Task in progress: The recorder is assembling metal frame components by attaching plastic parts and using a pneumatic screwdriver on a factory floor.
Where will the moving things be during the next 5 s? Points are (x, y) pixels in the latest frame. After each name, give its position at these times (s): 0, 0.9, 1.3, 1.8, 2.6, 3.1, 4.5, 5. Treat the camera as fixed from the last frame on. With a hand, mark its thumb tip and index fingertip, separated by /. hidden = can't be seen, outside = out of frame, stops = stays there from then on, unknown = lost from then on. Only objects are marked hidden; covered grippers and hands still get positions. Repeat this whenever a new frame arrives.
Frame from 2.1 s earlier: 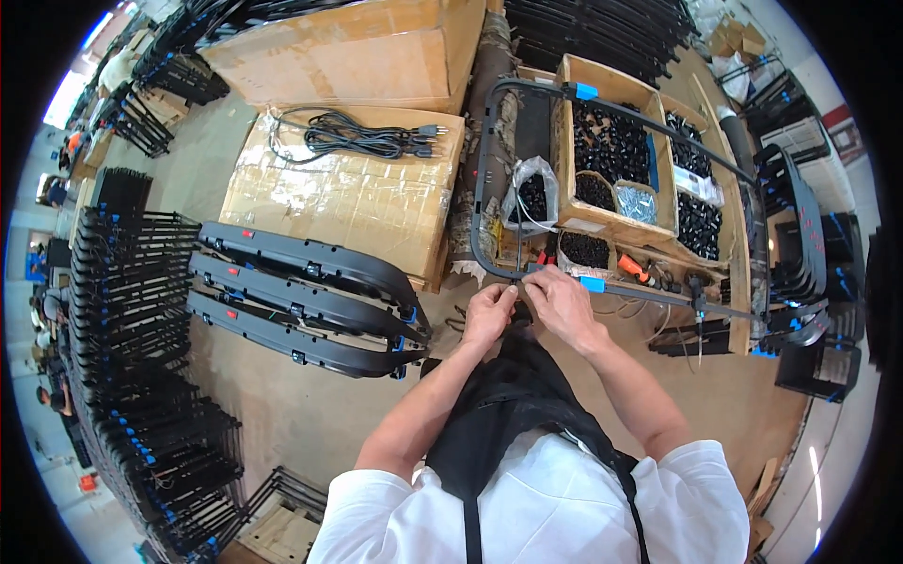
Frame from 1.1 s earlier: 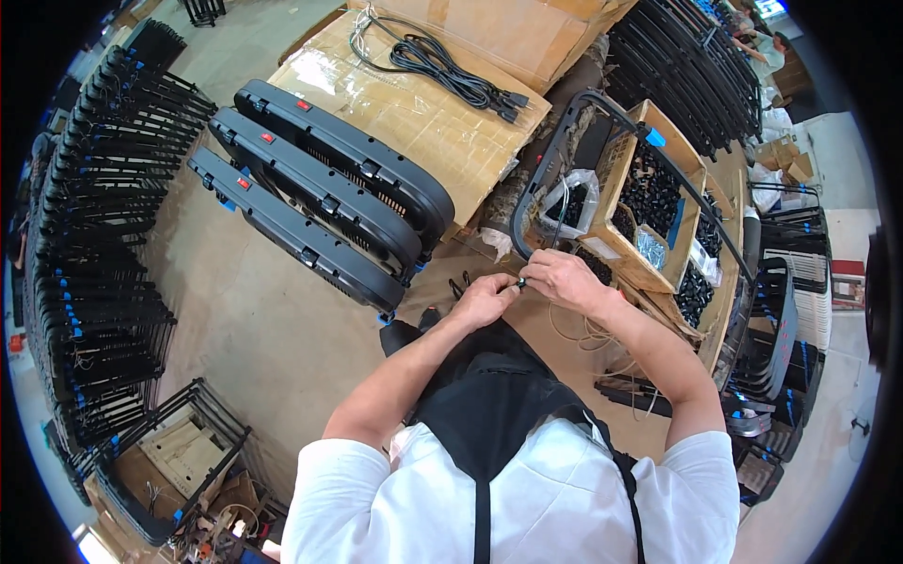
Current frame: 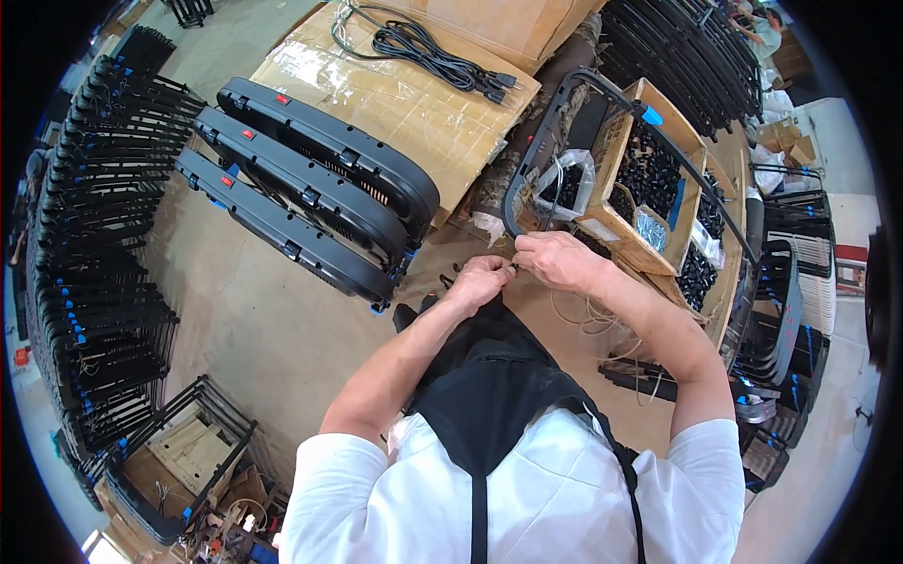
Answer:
red-handled pliers: (549, 240) (549, 240) (549, 240) (536, 256) (532, 297) (535, 298) (525, 294) (547, 298)
black power cord: (451, 278) (451, 278) (450, 267) (455, 280) (501, 291) (491, 290) (488, 267) (488, 267)
left hand: (513, 272)/(512, 278) (516, 272)/(514, 280) (509, 272)/(502, 277) (502, 278)/(500, 286) (511, 266)/(514, 272) (504, 261)/(503, 266) (545, 222)/(526, 217) (545, 226)/(525, 221)
right hand: (531, 270)/(531, 265) (526, 272)/(529, 265) (522, 292)/(522, 275) (528, 247)/(527, 260) (518, 326)/(536, 295) (514, 329)/(537, 283) (494, 311)/(522, 275) (514, 312)/(515, 312)

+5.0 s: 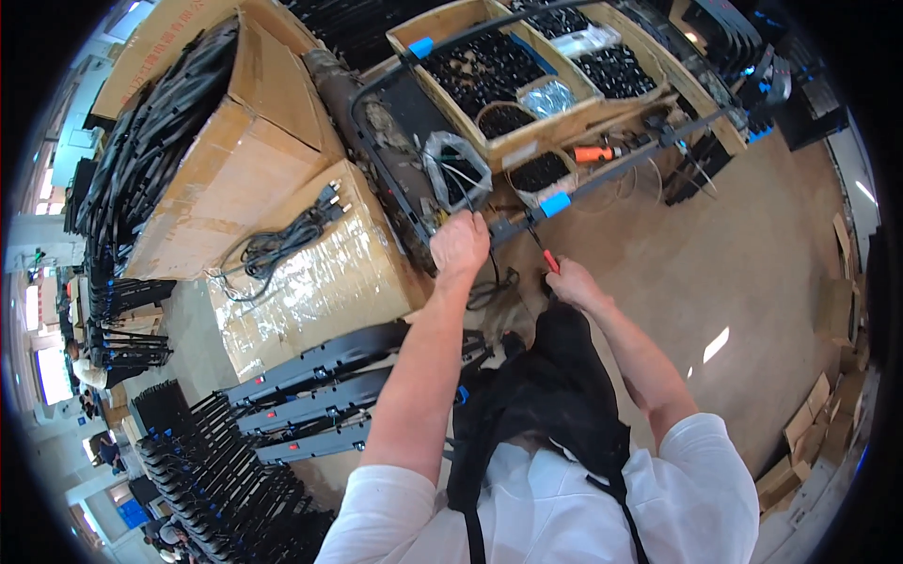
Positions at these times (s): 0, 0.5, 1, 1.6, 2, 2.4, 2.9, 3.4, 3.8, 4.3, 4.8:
red-handled pliers: (546, 254) (486, 240) (518, 220) stops
black vented plastic cover: hidden hidden (210, 29) (174, 36) outside (453, 117) (422, 166) (402, 163) stops
orange pneumatic screwdriver: (593, 154) (593, 154) (593, 154) (593, 154) (593, 154) (593, 154) (593, 154) (593, 154) (593, 154) (602, 152) (640, 174)
left hand: (479, 219)/(468, 232) (447, 210)/(436, 213) (239, 40)/(180, 39) (175, 39)/(173, 63) (328, 51)/outside (336, 97)/(306, 81) (433, 232)/(405, 227) (537, 175)/(544, 168) (536, 202)/(542, 203) (541, 186)/(542, 193) (538, 177)/(544, 187)
right hand: (545, 285)/(549, 280) (494, 248)/(496, 234) (604, 229)/(596, 230) (601, 175)/(587, 173) outside (474, 115)/(472, 122) (435, 176)/(443, 180) (636, 170)/(630, 181) (603, 183)/(597, 193) (584, 158)/(590, 166) (634, 181)/(630, 177)

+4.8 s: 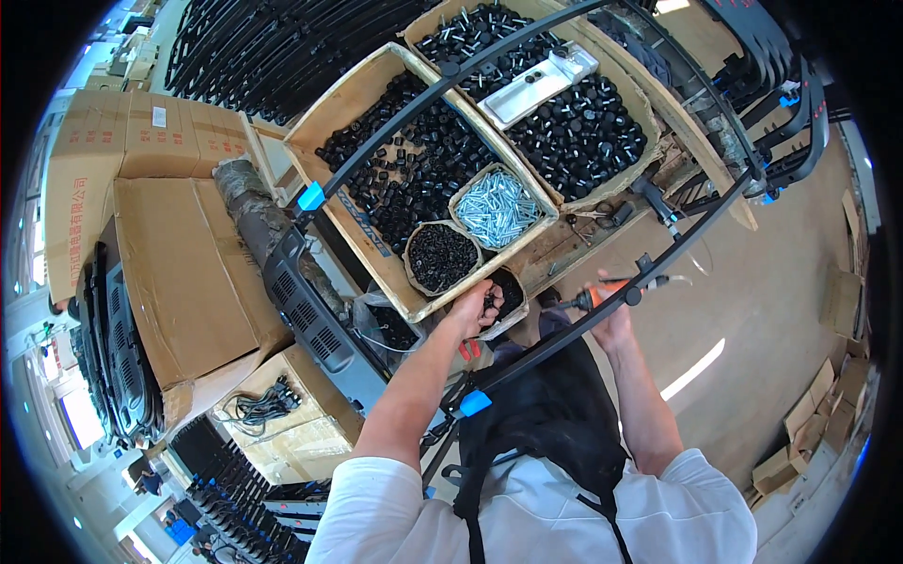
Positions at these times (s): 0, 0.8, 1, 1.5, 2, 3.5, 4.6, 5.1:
orange pneumatic screwdriver: (607, 293) (690, 374) (637, 382) (423, 397) (330, 395) (288, 363) (297, 373) (293, 372)
handful of small black screws: (490, 300) (508, 300) (498, 310) (418, 369) (366, 369) hidden hidden hidden
left hand: (492, 281)/(497, 295) (515, 284)/(522, 290) (505, 293)/(513, 288) (391, 356)/(407, 358) (346, 363)/(351, 356) (354, 366)/(342, 362) (351, 362)/(342, 357) (338, 378)/(341, 371)
right hand: (602, 290)/(601, 273) (666, 380)/(670, 325) (607, 390)/(610, 331) (425, 408)/(387, 369) (341, 408)/(309, 377) (302, 381)/(280, 355) (313, 384)/(293, 373) (307, 388)/(278, 366)

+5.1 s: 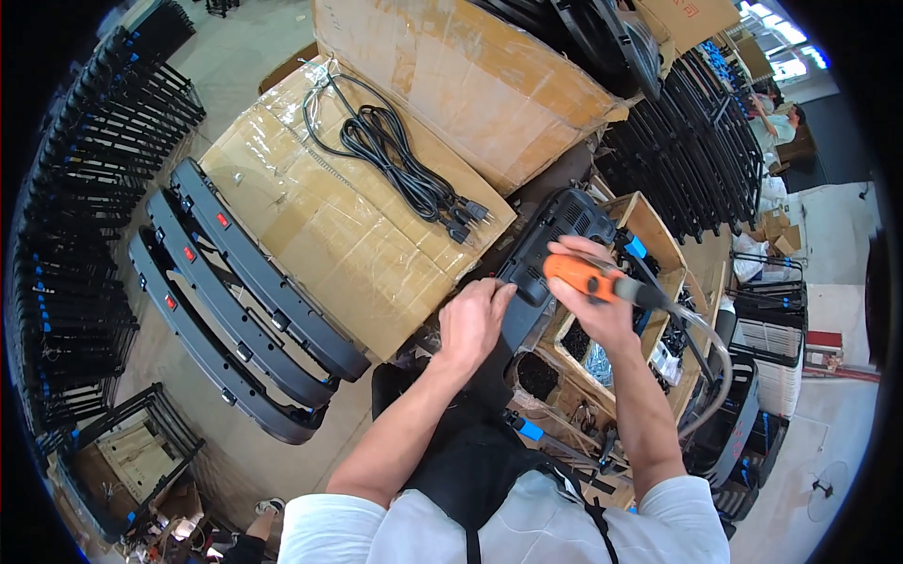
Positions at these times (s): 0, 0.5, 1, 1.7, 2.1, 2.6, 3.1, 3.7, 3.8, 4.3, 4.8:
orange pneumatic screwdriver: (586, 278) (626, 400) (616, 453) (565, 473) (557, 470) (567, 460) (554, 446) (545, 440) (548, 435) (558, 452) (554, 451)
handful of small black screws: hidden (509, 405) (503, 436) (483, 436) (482, 439) hidden hidden (441, 409) (444, 412) (456, 427) (458, 426)
left hand: (505, 289)/(497, 283) (512, 386)/(524, 392) (511, 418)/(523, 424) (488, 408)/(503, 418) (484, 414)/(499, 419) (452, 359)/(438, 329) (454, 361)/(436, 331) (441, 386)/(454, 389) (456, 399)/(470, 402) (465, 407)/(476, 408) (465, 405)/(476, 404)
right hand: (554, 286)/(565, 243) (602, 407)/(622, 369) (592, 460)/(610, 427) (537, 473)/(561, 447) (529, 470)/(556, 444) (539, 459)/(562, 431) (526, 448)/(542, 420) (520, 445)/(526, 421) (521, 443)/(527, 418) (531, 454)/(545, 425) (526, 451)/(538, 426)

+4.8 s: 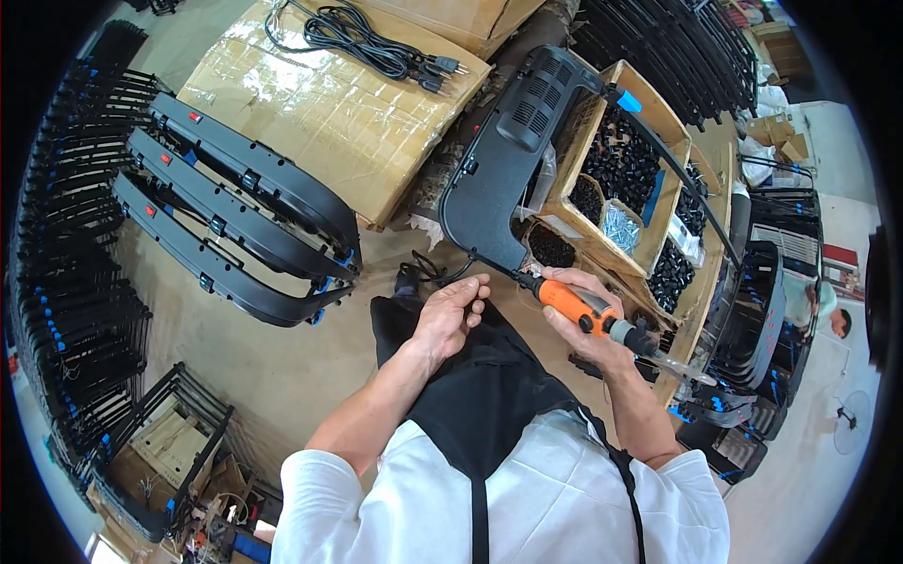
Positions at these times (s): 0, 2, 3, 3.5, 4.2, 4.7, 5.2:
orange pneumatic screwdriver: (580, 307) (524, 274) (521, 188) (509, 195) (653, 153) (679, 82) (652, 69)
handful of small black screws: (470, 306) (466, 293) (484, 253) (470, 263) (547, 170) (614, 150) (597, 143)
left hand: (474, 280)/(486, 279) (463, 261)/(477, 276) (474, 220)/(492, 223) (473, 231)/(492, 239) (539, 137)/(554, 147) (608, 126)/(620, 134) (598, 121)/(607, 128)
right hand: (548, 313)/(555, 277) (496, 285)/(495, 251) (488, 201)/(491, 161) (479, 209)/(478, 177) (619, 162)/(629, 123) (658, 79)/(660, 64) (634, 71)/(633, 57)

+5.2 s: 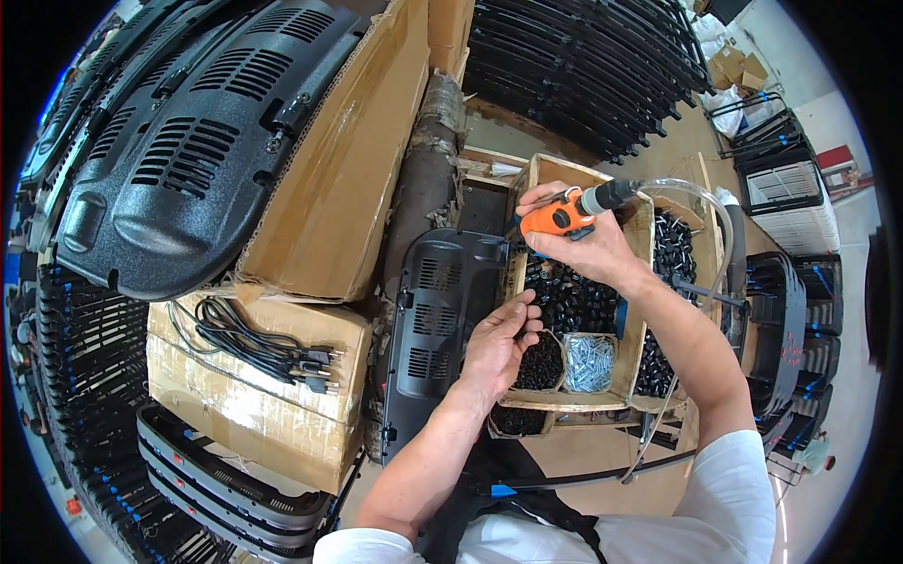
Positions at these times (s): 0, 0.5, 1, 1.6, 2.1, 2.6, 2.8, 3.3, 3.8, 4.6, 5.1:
orange pneumatic screwdriver: (560, 214) (555, 220) (578, 243) (568, 253) (566, 243) (514, 201) (503, 202) (500, 205) (517, 265) (442, 241) (432, 245)
handful of small black screws: (522, 329) (515, 318) (497, 284) (500, 274) (504, 273) (519, 318) (507, 331) (484, 329) (462, 302) (474, 313) (482, 412)
left hand: (517, 300)/(533, 295) (509, 291)/(524, 291) (479, 252)/(493, 259) (470, 241)/(480, 244) (478, 244)/(489, 245) (506, 287)/(524, 284) (500, 298)/(518, 295) (467, 296)/(483, 300) (428, 276)/(451, 276) (447, 296)/(467, 287) (473, 393)/(485, 382)
right hand: (534, 239)/(530, 205) (529, 246)/(524, 218) (546, 267)/(541, 213) (533, 274)/(533, 222) (530, 263)/(530, 211) (484, 229)/(481, 187) (478, 232)/(474, 198) (475, 234)/(470, 201) (482, 299)/(474, 238) (421, 273)/(413, 232) (415, 280)/(407, 248)

